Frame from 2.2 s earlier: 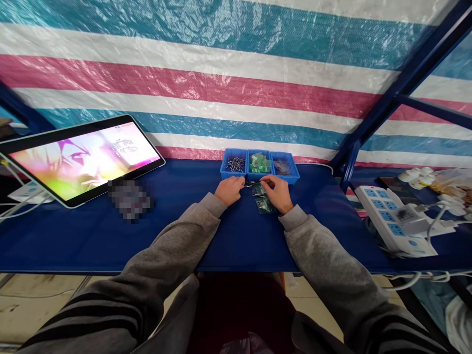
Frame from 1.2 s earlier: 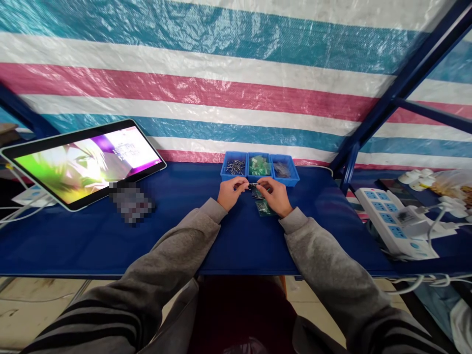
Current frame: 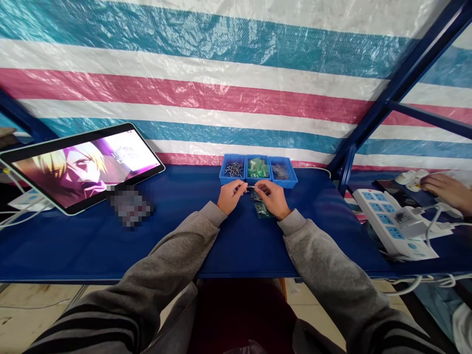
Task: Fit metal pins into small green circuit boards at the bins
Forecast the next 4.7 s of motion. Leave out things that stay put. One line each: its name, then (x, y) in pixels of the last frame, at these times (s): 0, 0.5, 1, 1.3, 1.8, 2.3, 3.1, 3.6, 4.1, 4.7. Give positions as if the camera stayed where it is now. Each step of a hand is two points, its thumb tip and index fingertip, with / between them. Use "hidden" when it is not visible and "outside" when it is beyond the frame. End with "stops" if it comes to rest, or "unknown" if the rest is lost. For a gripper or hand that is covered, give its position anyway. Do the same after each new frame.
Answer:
thin metal pin: (251, 187) (252, 186) (253, 186) (251, 186) (250, 188) (250, 186) (250, 187) (251, 186) (239, 168) hidden
left hand: (247, 183)/(246, 193) (248, 184)/(247, 186) (248, 184)/(249, 186) (249, 185)/(249, 180) (247, 184)/(249, 182) (248, 183)/(243, 197) (248, 187)/(247, 188) (248, 184)/(250, 186) (241, 165)/(241, 163) (245, 191)/(242, 193)

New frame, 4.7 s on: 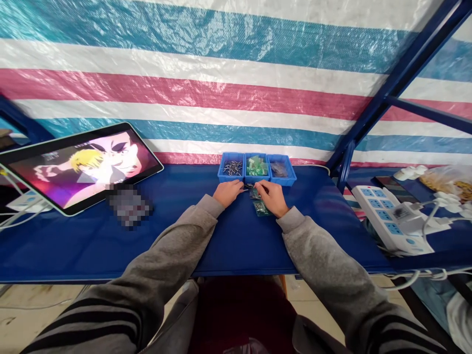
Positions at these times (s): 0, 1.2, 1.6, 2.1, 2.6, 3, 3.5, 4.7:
thin metal pin: (246, 189) (247, 185) (247, 186) (250, 186) (253, 182) (248, 188) (252, 186) (248, 187)
left hand: (244, 190)/(241, 192) (245, 184)/(243, 188) (243, 182)/(240, 192) (247, 185)/(246, 186) (245, 183)/(249, 183) (247, 186)/(248, 182) (250, 188)/(249, 186) (247, 185)/(248, 182)

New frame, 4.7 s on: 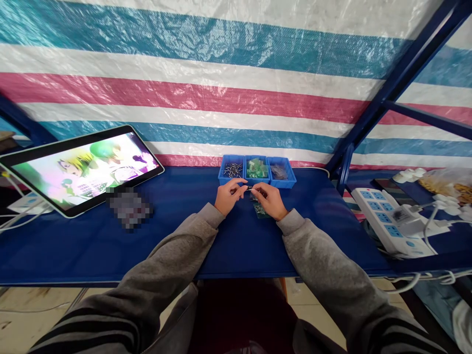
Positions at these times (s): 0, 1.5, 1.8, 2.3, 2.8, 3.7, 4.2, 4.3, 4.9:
small green plastic packet: (254, 198) (253, 190) (250, 192) (250, 189) (249, 190) (250, 189) (249, 187) (249, 187) (233, 165)
left hand: (248, 187)/(248, 184) (254, 192)/(253, 187) (251, 190)/(246, 196) (247, 183)/(245, 194) (250, 191)/(247, 194) (249, 187)/(250, 189) (247, 184)/(248, 180) (245, 182)/(249, 185) (232, 164)/(232, 166)
right hand: (252, 190)/(252, 194) (260, 182)/(258, 186) (256, 186)/(255, 187) (254, 189)/(251, 189) (252, 189)/(253, 189) (254, 188)/(253, 188) (255, 188)/(252, 187) (255, 187)/(254, 188) (262, 182)/(259, 187)

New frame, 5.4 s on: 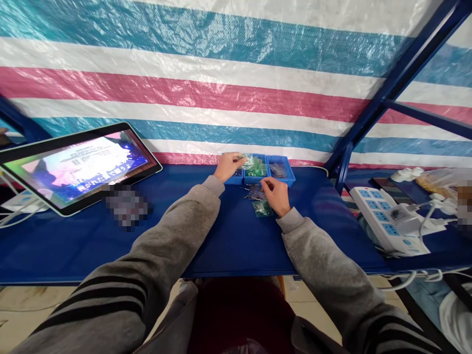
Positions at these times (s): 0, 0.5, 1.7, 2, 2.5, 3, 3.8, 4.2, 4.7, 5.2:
left hand: (248, 160)/(242, 165) (251, 174)/(251, 173) (248, 189)/(248, 191) (249, 188)/(248, 187) (248, 185)/(246, 188) (248, 187)/(247, 185) (248, 184)/(244, 197) (247, 182)/(244, 196) (248, 185)/(246, 190) (250, 188)/(248, 187)
right hand: (262, 182)/(259, 186) (262, 180)/(260, 185) (255, 189)/(252, 189) (256, 185)/(255, 188) (254, 185)/(254, 188) (254, 184)/(255, 190) (252, 188)/(253, 189) (251, 188)/(252, 189) (253, 185)/(253, 190) (254, 184)/(254, 189)

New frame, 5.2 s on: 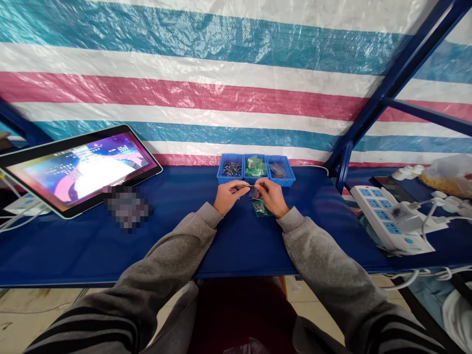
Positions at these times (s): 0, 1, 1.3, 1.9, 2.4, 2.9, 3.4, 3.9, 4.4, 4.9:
thin metal pin: (252, 186) (251, 185) (249, 181) (248, 189) (251, 187) (234, 165) hidden hidden hidden hidden
left hand: (250, 188)/(249, 186) (244, 181)/(241, 184) (244, 182)/(247, 180) (249, 186)/(247, 180) (249, 186)/(246, 193) (236, 164)/(233, 160) (244, 190)/(243, 191) (248, 188)/(249, 191) stops
right hand: (254, 184)/(255, 189) (257, 181)/(254, 188) (256, 182)/(254, 188) (249, 191)/(248, 192) (255, 182)/(256, 194) (258, 186)/(258, 191) (258, 188)/(257, 192) (250, 191)/(250, 191) (253, 185)/(253, 192) (253, 184)/(254, 194)

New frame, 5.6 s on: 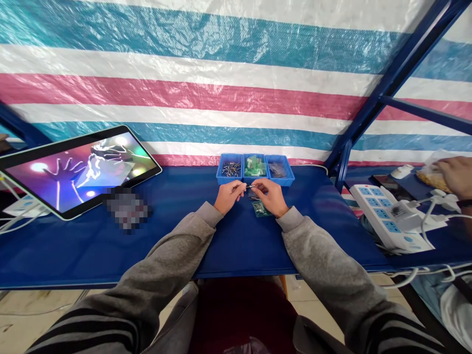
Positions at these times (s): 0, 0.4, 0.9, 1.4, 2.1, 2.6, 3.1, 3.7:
left hand: (247, 183)/(244, 194) (250, 188)/(247, 188) (247, 186)/(245, 189) (245, 183)/(242, 194) (250, 188)/(248, 190) (247, 184)/(244, 192) (248, 184)/(246, 185) (251, 189)/(248, 184)
right hand: (251, 187)/(251, 187) (254, 184)/(256, 195) (251, 186)/(252, 194) (251, 188)/(250, 185) (255, 184)/(252, 184) (252, 185)/(253, 191) (251, 185)/(252, 195) (252, 187)/(250, 189)

